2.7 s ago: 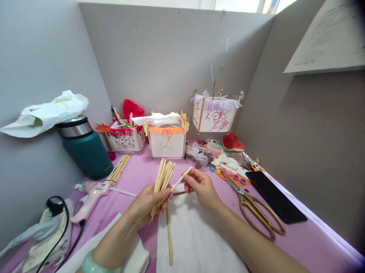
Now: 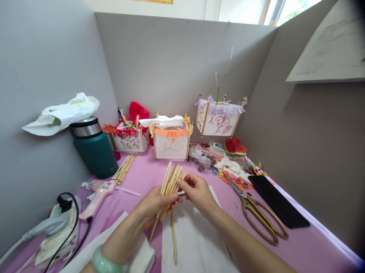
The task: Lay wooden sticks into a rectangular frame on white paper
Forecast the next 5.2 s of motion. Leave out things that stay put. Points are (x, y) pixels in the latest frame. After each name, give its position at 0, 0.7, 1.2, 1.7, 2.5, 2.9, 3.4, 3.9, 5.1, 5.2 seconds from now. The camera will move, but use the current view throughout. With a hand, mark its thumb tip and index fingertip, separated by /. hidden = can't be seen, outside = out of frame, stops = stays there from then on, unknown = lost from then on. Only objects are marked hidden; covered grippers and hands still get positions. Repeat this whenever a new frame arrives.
bundle of wooden sticks: (168, 191) (151, 185) (143, 151) (149, 160) (160, 176) stops
pale wooden stick: (223, 243) (223, 243) (223, 243) (223, 243) (223, 243) (223, 243) (223, 243) (223, 243) (219, 225) (220, 226)
pale wooden stick: (178, 184) (202, 169) (201, 174) (198, 178) (199, 188) (199, 211) (198, 249) (200, 257) (206, 263) (206, 263)
left hand: (180, 194)/(181, 195) (164, 179)/(160, 179) (150, 155)/(147, 154) unknown
right hand: (178, 181)/(183, 186) (210, 161)/(209, 165) (207, 164)/(207, 169) (205, 167)/(205, 171) (207, 182)/(210, 184) (219, 206)/(217, 198) (219, 243)/(215, 250) (225, 252)/(221, 264) (219, 223)/(227, 233) (220, 223)/(227, 233)

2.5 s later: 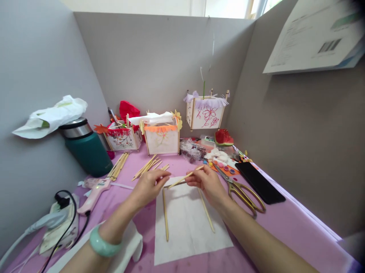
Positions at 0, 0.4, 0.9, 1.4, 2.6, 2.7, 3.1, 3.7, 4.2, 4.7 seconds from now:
pale wooden stick: (186, 177) (187, 197) (187, 228) (189, 235) (193, 238) stops
left hand: (167, 177)/(170, 174) (175, 200)/(180, 201) (167, 199)/(168, 202) (164, 202)/(161, 202) (164, 195)/(160, 197) (164, 195)/(160, 197) (165, 195)/(161, 197) (161, 194)/(162, 192) stops
right hand: (192, 171)/(196, 172) (202, 190)/(201, 183) (203, 221)/(200, 227) (208, 227)/(205, 237) (206, 205)/(212, 213) (206, 205)/(212, 213) (203, 195)/(206, 200) (188, 181)/(187, 183) stops

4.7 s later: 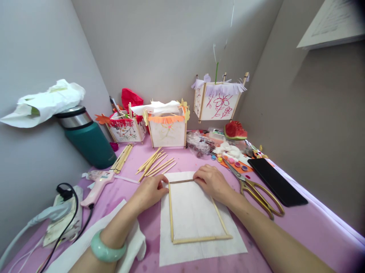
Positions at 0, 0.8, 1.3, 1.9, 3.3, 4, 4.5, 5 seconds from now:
pale wooden stick: (218, 213) (218, 213) (218, 213) (218, 213) (223, 209) (171, 165) hidden hidden
pale wooden stick: hidden hidden hidden hidden hidden hidden (156, 158) (177, 174)
left hand: (166, 188)/(168, 184) (165, 179)/(165, 181) (168, 176)/(172, 177) (166, 181)/(170, 182) (174, 181)/(176, 182) (148, 168)/(150, 169) (150, 169)/(151, 171) (154, 166)/(154, 169)
right hand: (196, 178)/(195, 181) (214, 173)/(212, 175) (210, 176)/(206, 178) (209, 176)/(205, 179) (214, 186)/(215, 191) (173, 156)/(175, 161) (163, 163)/(162, 163) unknown

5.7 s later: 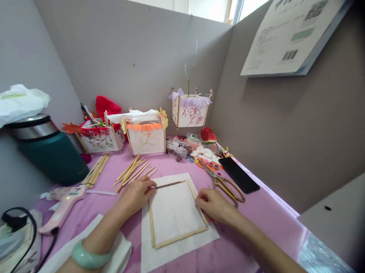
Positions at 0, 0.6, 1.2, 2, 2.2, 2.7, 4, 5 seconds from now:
pale wooden stick: hidden hidden hidden hidden hidden hidden (131, 166) (142, 163)
left hand: (154, 187)/(157, 187) (153, 187)/(157, 188) (153, 186)/(158, 187) (153, 187)/(158, 188) (154, 187)/(157, 187) (154, 187)/(157, 187) (131, 172)/(133, 172) (133, 171)/(135, 173)
right hand: (199, 202)/(200, 206) (201, 200)/(202, 207) (201, 200)/(204, 205) (200, 200)/(201, 207) (201, 200)/(201, 206) (196, 200)/(199, 203) (202, 196)/(207, 205) (154, 168)/(153, 169)

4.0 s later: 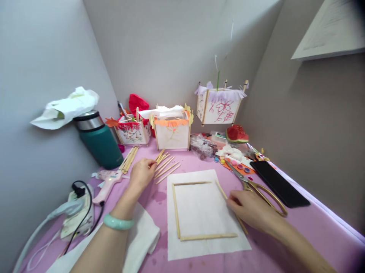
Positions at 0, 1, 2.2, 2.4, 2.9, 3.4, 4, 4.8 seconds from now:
pale wooden stick: (158, 159) (168, 157) (227, 209) (226, 208) (226, 207) stops
left hand: (158, 164)/(160, 165) (161, 163)/(162, 166) (177, 181)/(180, 183) (177, 181)/(179, 184) (177, 181)/(179, 183) (179, 180)/(179, 183) (179, 180)/(179, 183) (191, 192)/(191, 192)
right hand: (230, 199)/(236, 210) (181, 163)/(179, 164) (225, 198)/(222, 199) (225, 197)/(221, 198) (225, 197)/(221, 198) (224, 198)/(222, 200) (224, 196)/(222, 199) (225, 200)/(227, 205)

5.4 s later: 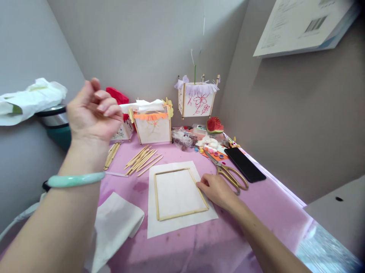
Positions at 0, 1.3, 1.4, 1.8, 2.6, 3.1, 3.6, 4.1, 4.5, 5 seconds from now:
pale wooden stick: (183, 214) (183, 214) (195, 212) (195, 211) (194, 210) (194, 210) (186, 211) (183, 213) stops
left hand: (93, 84)/(100, 82) (183, 207)/(186, 202) (190, 213)/(195, 211) (190, 211)/(195, 212) (190, 209)/(194, 214) (190, 210)/(193, 213) (179, 208)/(184, 204) (155, 220)/(157, 218) (149, 214)/(155, 211) (150, 183)/(151, 185)
right hand: (200, 183)/(203, 188) (199, 188)/(202, 195) (202, 186)/(207, 194) (203, 193)/(206, 198) (204, 192)/(205, 198) (204, 191)/(205, 198) (203, 192)/(205, 199) (202, 192)/(207, 200) stops

